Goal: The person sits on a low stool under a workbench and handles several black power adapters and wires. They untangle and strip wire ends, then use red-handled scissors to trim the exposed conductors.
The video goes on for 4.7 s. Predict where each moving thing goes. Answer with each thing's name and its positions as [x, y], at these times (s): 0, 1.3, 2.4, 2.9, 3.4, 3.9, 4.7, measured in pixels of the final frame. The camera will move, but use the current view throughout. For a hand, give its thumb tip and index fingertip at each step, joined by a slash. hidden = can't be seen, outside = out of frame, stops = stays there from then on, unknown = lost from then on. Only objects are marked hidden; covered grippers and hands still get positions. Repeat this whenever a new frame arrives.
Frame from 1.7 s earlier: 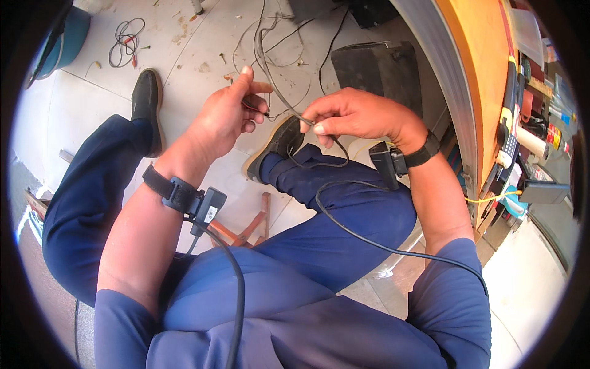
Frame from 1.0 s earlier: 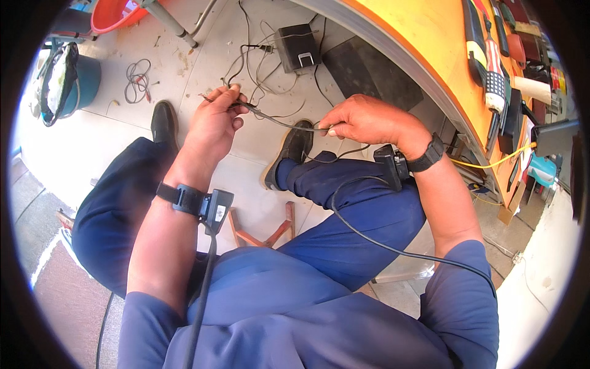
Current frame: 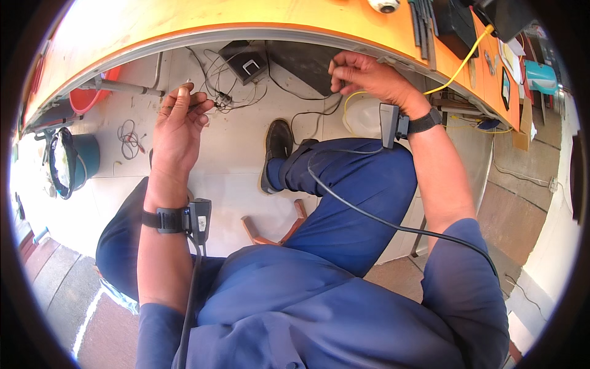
bundle of black and grey speaker wires: [219, 100] [209, 159] [208, 162] [206, 163] [206, 161] [163, 158] [166, 178]
large black subwoofer box: [306, 65] [308, 54] [315, 43] [328, 34] [341, 26] stops
black power cord: [324, 109] [383, 60] stops
left hand: [183, 92]/[192, 90] [186, 154]/[193, 155] [186, 157]/[193, 158] [186, 160]/[193, 161] [186, 157]/[193, 159] [141, 171]/[151, 170] [149, 190]/[158, 193]
right hand: [335, 70]/[331, 75] [324, 68]/[328, 39] [316, 51]/[340, 25] [362, 32]/[381, 20] [299, 43]/[301, 27] [210, 124]/[191, 105] [249, 81]/[263, 54]

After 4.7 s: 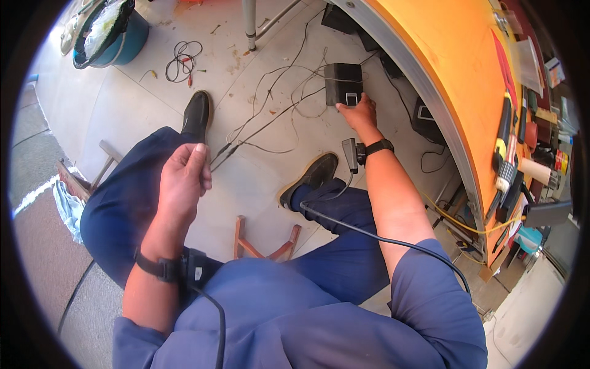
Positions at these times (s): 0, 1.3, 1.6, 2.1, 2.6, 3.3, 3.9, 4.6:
bundle of black and grey speaker wires: [230, 148] [208, 118] [212, 140] [219, 167] [223, 191] [267, 196] [263, 226] [253, 225]
small black speaker with silver trim: [344, 84] [338, 139] [331, 133] [319, 127] [311, 132] [303, 145] [295, 159] [295, 159]
long black speaker: [339, 18] [339, 18] [339, 18] [339, 18] [339, 18] [339, 18] [339, 18] [305, 45]
long black speaker: hidden hidden hidden [375, 40] [375, 40] [375, 40] [375, 40] [364, 73]
left hand: [202, 145]/[208, 154] [150, 134]/[159, 129] [157, 162]/[168, 160] [184, 183]/[193, 185] [202, 211]/[210, 215] [242, 227]/[243, 234] [231, 209]/[233, 213] [248, 191]/[246, 202]
right hand: [338, 105]/[362, 93] [331, 150]/[357, 144] [319, 146]/[355, 138] [306, 141]/[346, 133] [316, 124]/[334, 128] [321, 111]/[303, 118] [294, 146]/[285, 157] [245, 204]/[246, 205]

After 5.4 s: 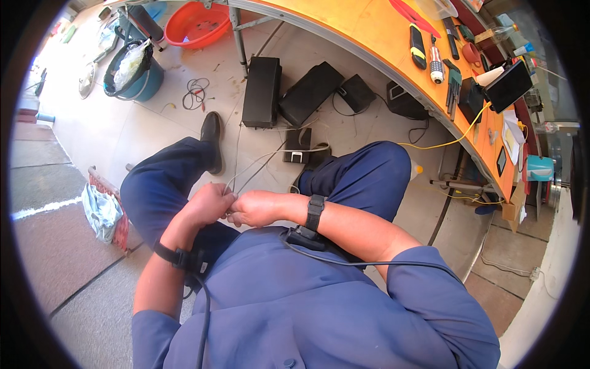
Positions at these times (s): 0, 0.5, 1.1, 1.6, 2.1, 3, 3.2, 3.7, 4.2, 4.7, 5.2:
bundle of black and grey speaker wires: [236, 189] [237, 193] [245, 165] [250, 157] [253, 151] [259, 164] [260, 173] [245, 137] stops
small black speaker with silver trim: [297, 145] [297, 145] [297, 145] [292, 148] [293, 147] [289, 152] [290, 145] [291, 143] [290, 142] [280, 140] [285, 143]
left hand: [233, 197]/[231, 204] [228, 192]/[219, 195] [227, 168]/[220, 165] [234, 161]/[229, 155] [237, 160]/[233, 155] [261, 141]/[253, 148] [268, 136]/[267, 152] [267, 131]/[277, 149] [273, 138]/[273, 150] [264, 136]/[267, 151] [266, 140]/[267, 158]
right hand: [232, 218]/[240, 223] [252, 205]/[251, 197] [289, 165]/[302, 154] [286, 161]/[315, 149] [283, 156]/[307, 149] [302, 143]/[296, 155] [306, 135]/[296, 147] [310, 130]/[297, 141] [304, 135]/[291, 141] [299, 141]/[291, 144] [304, 137]/[295, 147]

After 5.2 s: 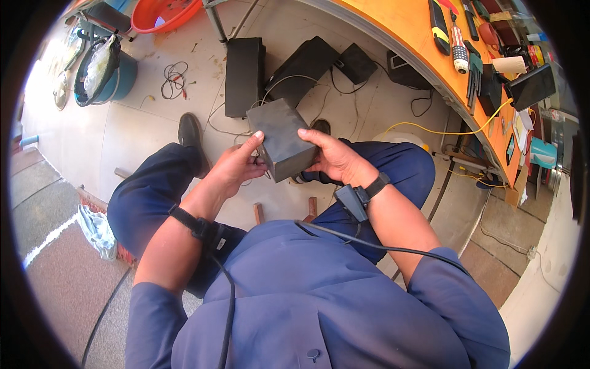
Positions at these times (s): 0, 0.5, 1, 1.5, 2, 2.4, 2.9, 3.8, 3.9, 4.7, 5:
bundle of black and grey speaker wires: [230, 134] [260, 142] [235, 129] [158, 116] [134, 120] [119, 132] [112, 136] [109, 136] [111, 135] [126, 117] [131, 111]
small black speaker with silver trim: [282, 139] [353, 84] [333, 77] [325, 80] [331, 80] [328, 114] [346, 125] [330, 62] [323, 56] [319, 58] [319, 59]
left hand: [258, 135]/[261, 150] [248, 139]/[245, 135] [201, 119]/[205, 112] [114, 104]/[117, 96] [86, 121]/[88, 115] [71, 135]/[71, 128] [63, 142]/[64, 135] [66, 145]/[66, 138] [66, 144]/[67, 138] [79, 118]/[82, 110] [84, 111]/[89, 99]
right hand: [303, 130]/[292, 138] [366, 75]/[362, 82] [342, 68]/[340, 75] [338, 76]/[338, 75] [347, 83]/[347, 69] [344, 113]/[331, 94] [371, 123]/[345, 101] [350, 64]/[347, 46] [338, 62]/[340, 37] [332, 74]/[335, 39] [332, 77]/[334, 43]

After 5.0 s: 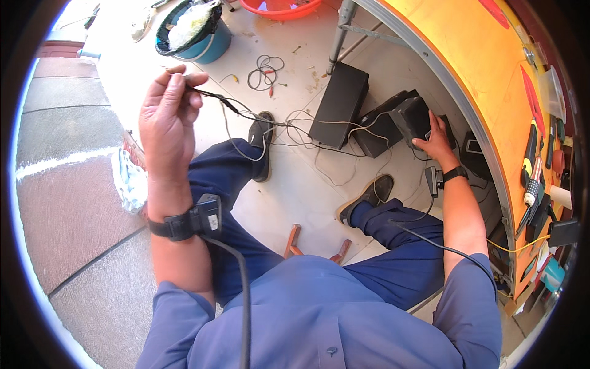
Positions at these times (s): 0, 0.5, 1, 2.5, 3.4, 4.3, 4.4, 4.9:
bundle of black and grey speaker wires: [230, 105] [284, 152] [353, 158] [350, 139] [349, 128] [350, 128] [350, 129] [356, 131]
left hand: [174, 78]/[184, 66] [231, 95]/[250, 84] [305, 114]/[317, 103] [332, 128]/[333, 122] [335, 119]/[336, 114] [343, 126]/[343, 126] [344, 128]/[343, 128] [344, 131]/[344, 133]
right hand: [416, 142]/[431, 109] [316, 170]/[315, 113] [343, 165]/[340, 163] [357, 132]/[351, 142] [359, 126]/[351, 137] [355, 132]/[353, 132] [353, 133]/[353, 133] [368, 120]/[362, 134]

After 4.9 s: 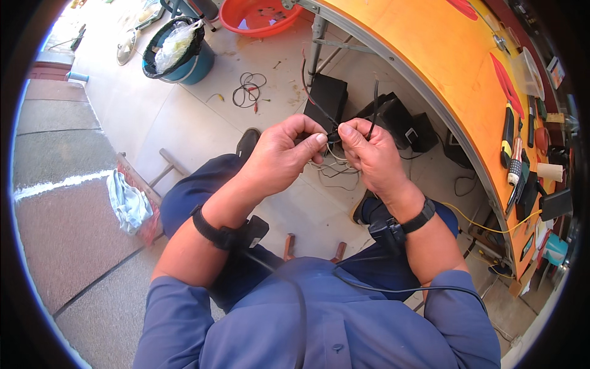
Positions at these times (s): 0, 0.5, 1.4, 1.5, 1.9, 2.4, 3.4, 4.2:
bundle of black and grey speaker wires: [335, 137] [331, 165] [335, 147] [331, 146] [331, 146] [345, 132] [343, 126] [331, 135]
left hand: [324, 137]/[324, 139] [323, 158]/[320, 157] [313, 138]/[314, 132] [313, 138]/[313, 132] [312, 151]/[312, 147] [307, 136]/[307, 131] [305, 136]/[307, 126] [324, 133]/[324, 130]
right hand: [345, 125]/[340, 139] [338, 165]/[339, 169] [351, 141]/[338, 141] [347, 143]/[335, 143] [343, 149]/[336, 152] [360, 129]/[347, 133] [357, 123]/[345, 129] [337, 138]/[334, 133]

